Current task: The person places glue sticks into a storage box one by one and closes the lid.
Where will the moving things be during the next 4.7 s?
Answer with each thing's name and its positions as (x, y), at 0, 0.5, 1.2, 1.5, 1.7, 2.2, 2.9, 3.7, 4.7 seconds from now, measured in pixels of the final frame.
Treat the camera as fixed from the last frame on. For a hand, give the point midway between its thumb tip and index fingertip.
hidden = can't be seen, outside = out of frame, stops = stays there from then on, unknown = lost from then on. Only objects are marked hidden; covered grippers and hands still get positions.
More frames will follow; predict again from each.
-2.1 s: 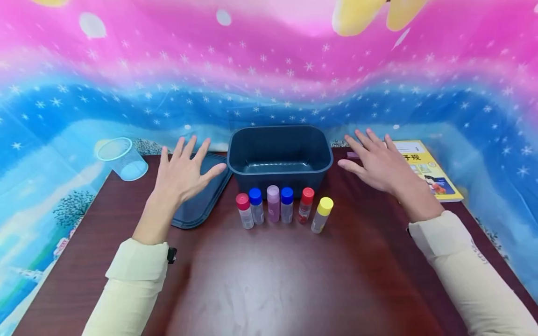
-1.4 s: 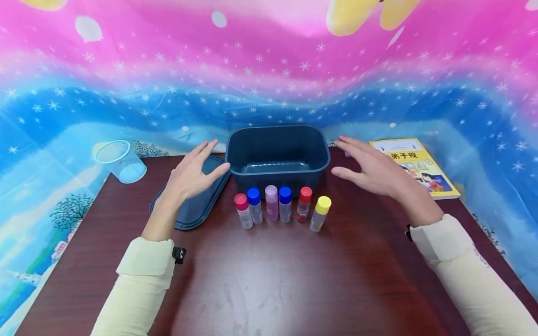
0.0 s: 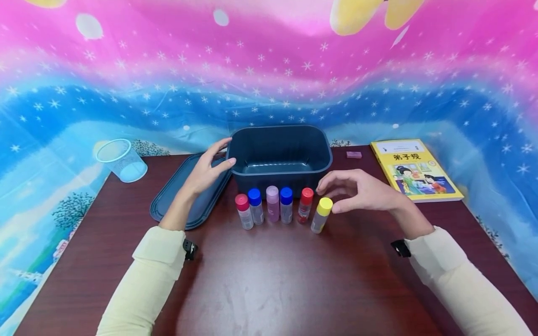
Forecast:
yellow-capped glue stick: (321, 215) (321, 215) (322, 216) (327, 212) (330, 204) (336, 183) (338, 168) (316, 140) (295, 143)
right hand: (328, 200) (328, 207) (328, 207) (333, 198) (338, 189) (352, 169) (360, 150) (334, 122) (303, 125)

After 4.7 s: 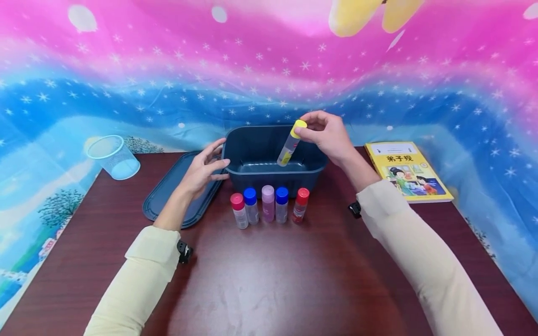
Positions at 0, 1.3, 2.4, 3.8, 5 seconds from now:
yellow-capped glue stick: (292, 143) (282, 148) stops
right hand: (300, 125) (285, 132) (284, 139) (297, 142) (308, 171)

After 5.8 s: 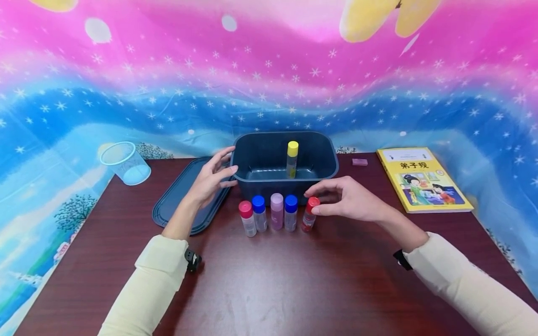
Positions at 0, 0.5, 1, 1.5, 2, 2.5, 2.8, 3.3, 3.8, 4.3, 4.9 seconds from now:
red-capped glue stick with red label: (310, 214) (310, 214) (318, 202) (322, 178) (323, 157) (310, 151) (309, 151) (307, 153) (301, 156) (297, 159) (295, 164)
right hand: (312, 204) (312, 206) (323, 187) (338, 160) (344, 140) (327, 134) (322, 134) (314, 134) (306, 140) (300, 147) (296, 155)

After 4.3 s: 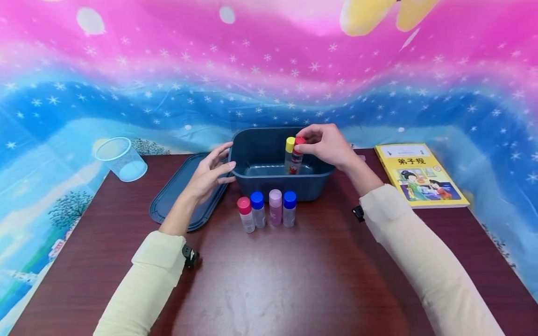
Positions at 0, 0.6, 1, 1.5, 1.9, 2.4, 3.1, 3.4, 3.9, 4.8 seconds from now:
right hand: (299, 143) (295, 151) (294, 154) (293, 154) (295, 150) (297, 145) (295, 159) (294, 169) (295, 185) (288, 201)

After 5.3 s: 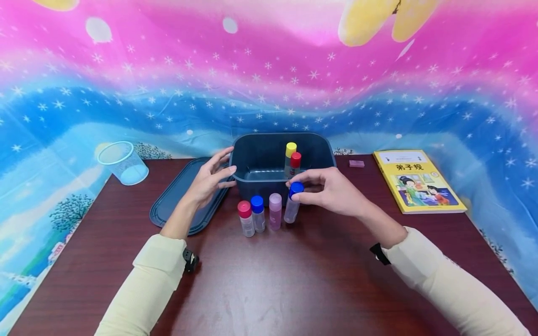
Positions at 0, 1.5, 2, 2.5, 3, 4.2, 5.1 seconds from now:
blue-capped glue stick: (293, 203) (304, 155) (307, 159) (306, 162) (300, 167) stops
right hand: (294, 192) (319, 137) (314, 142) (307, 152) (300, 163) (300, 168) (309, 152)

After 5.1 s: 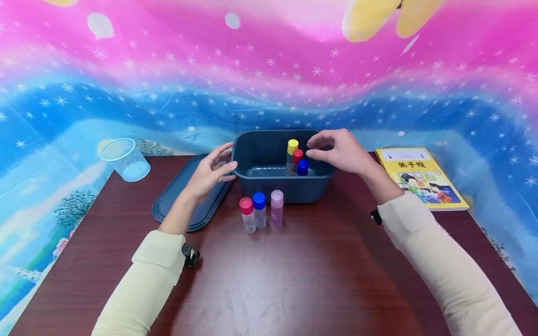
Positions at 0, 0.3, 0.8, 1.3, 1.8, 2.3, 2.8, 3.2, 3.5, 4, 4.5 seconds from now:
clear glue stick with pinkish-red cap: (248, 215) (248, 215) (248, 215) (248, 215) (248, 215) (248, 215) (247, 214) (234, 203) (227, 186) (227, 171) (238, 153)
left hand: (236, 151) (229, 150) (227, 158) (229, 179) (243, 198) (250, 207) (248, 206) (232, 191) (216, 173) (203, 159) (221, 145)
right hand: (311, 150) (320, 144) (331, 138) (336, 136) (334, 137) stops

